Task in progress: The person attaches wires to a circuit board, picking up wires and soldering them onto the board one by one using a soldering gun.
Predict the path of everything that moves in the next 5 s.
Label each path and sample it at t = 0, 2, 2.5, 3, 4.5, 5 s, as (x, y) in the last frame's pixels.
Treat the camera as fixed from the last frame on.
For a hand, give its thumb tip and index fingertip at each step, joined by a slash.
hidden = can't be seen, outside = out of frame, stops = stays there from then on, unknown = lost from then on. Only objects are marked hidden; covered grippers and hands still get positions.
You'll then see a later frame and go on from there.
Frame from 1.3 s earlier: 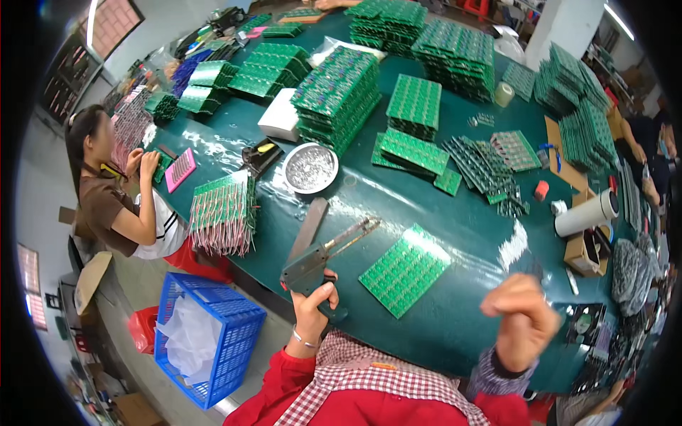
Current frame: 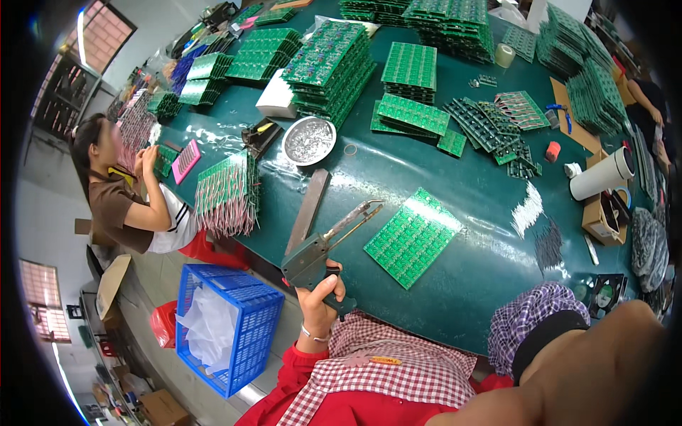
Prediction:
soldering gun: (311, 257) (314, 255) (322, 248) (331, 253) (352, 241) (349, 242)
left hand: (331, 277)/(329, 261) (335, 274)/(332, 261) (345, 267)/(341, 253) (351, 266)/(351, 253) (371, 268)/(357, 236) (370, 267)/(357, 236)

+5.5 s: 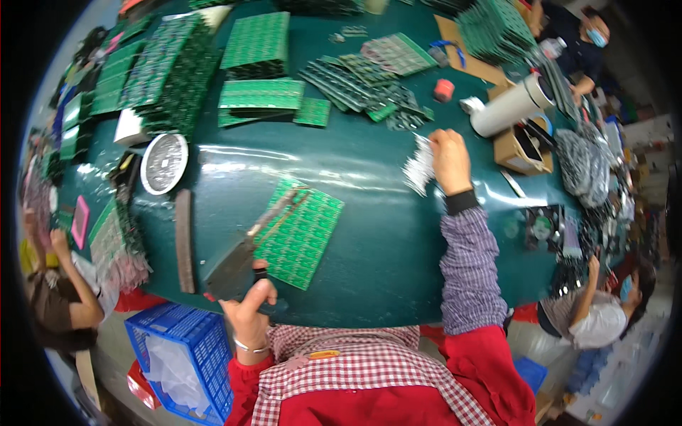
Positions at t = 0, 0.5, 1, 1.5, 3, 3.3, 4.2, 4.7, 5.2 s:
soldering gun: (234, 268) (254, 265) (242, 275) (254, 270) (266, 270) (267, 270) (269, 274) (277, 276) (280, 276)
left hand: (263, 283)/(243, 253) (277, 276)/(269, 257) (267, 287)/(254, 264) (280, 288)/(267, 265) (289, 288)/(273, 265) (289, 288)/(274, 265) (293, 290)/(279, 274) (296, 291)/(286, 277) (300, 294)/(290, 282)
right hand: (434, 144)/(433, 141) (413, 159)/(412, 160) (381, 177)/(384, 179) (356, 211)/(353, 205) (357, 209)/(356, 201) (350, 207)/(349, 199) (354, 215)/(351, 205) (353, 215)/(349, 208) unknown

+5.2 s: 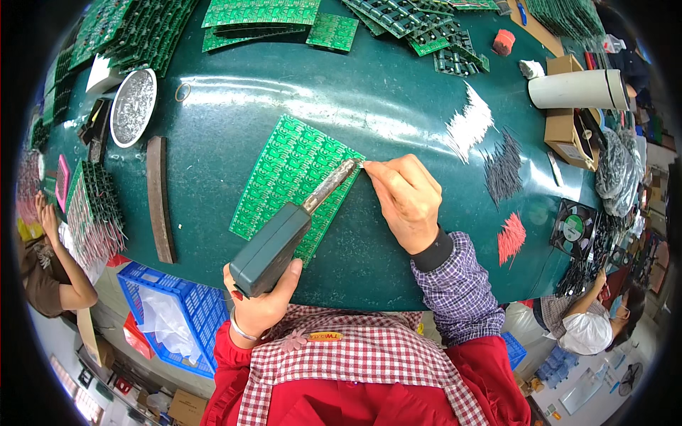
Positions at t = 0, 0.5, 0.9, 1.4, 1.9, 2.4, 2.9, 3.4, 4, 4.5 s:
soldering gun: (274, 245) (266, 251) (267, 250) (263, 255) (262, 261) (266, 262) (270, 260) (262, 264) (271, 261) (251, 264)
left hand: (298, 268)/(286, 253) (289, 267)/(282, 251) (289, 268)/(279, 247) (289, 272)/(275, 253) (284, 277)/(274, 255) (290, 279)/(279, 264) (289, 279)/(281, 261) (287, 281)/(275, 265) (290, 277)/(281, 260) (275, 277)/(262, 259)

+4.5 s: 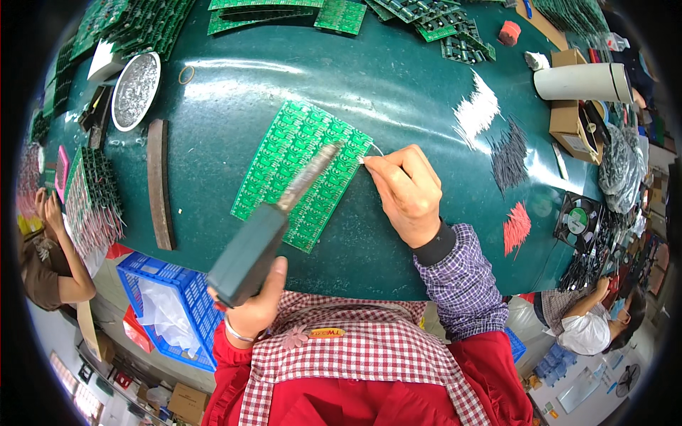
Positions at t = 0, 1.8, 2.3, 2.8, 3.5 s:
soldering gun: (253, 250) (274, 258) (269, 261) (267, 261) (265, 273)
short white wire: (362, 161) (375, 166) stops
left hand: (278, 263)/(264, 245) (292, 272)/(284, 257) (289, 275)/(280, 259) (289, 276)/(279, 262) (285, 286)/(275, 270)
right hand: (373, 168)/(373, 160) (366, 179)/(367, 174) (365, 178)/(366, 174) (365, 177)/(368, 175) (361, 192)/(360, 187)

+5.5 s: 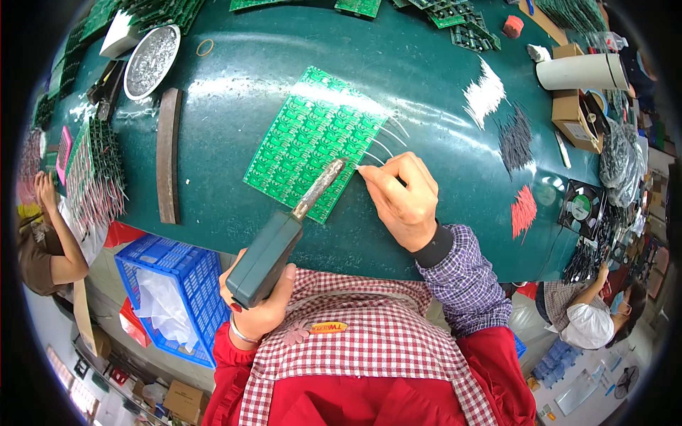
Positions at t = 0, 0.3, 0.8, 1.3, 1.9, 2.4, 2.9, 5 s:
soldering gun: (267, 256) (271, 256) (275, 257) (268, 258) (266, 264) (270, 264) (267, 268) (262, 279)
left hand: (289, 271)/(279, 253) (290, 271)/(281, 253) (292, 272)/(285, 255) (290, 272)/(280, 256) (287, 277)/(277, 260) (286, 280)/(281, 264) (287, 282)/(279, 264) (282, 291)/(272, 275)
right hand: (368, 176)/(369, 171) (368, 177)/(367, 170) (368, 177)/(367, 170) (368, 176)/(369, 171) (364, 185)/(363, 182) (362, 186)/(360, 180) (362, 185)/(360, 180) (356, 193)/(355, 190)

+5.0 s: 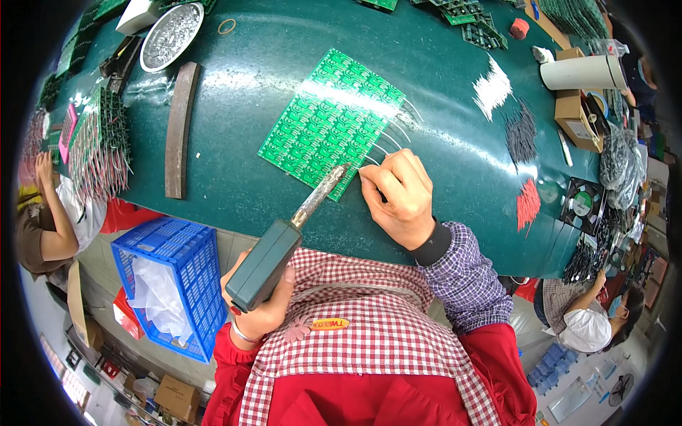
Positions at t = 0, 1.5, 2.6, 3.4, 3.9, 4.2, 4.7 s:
soldering gun: (267, 261) (255, 253) (269, 266) (264, 267) (266, 266) (261, 267) (263, 271)
short white wire: hidden (475, 106) (365, 188) (365, 187) (365, 187) (366, 187) (358, 180)
right hand: (368, 176)/(368, 171) (479, 109)/(485, 109) (363, 189)/(368, 186) (365, 185)/(368, 185) (364, 188)/(368, 187) (385, 201)/(388, 195) (353, 198)/(356, 195)

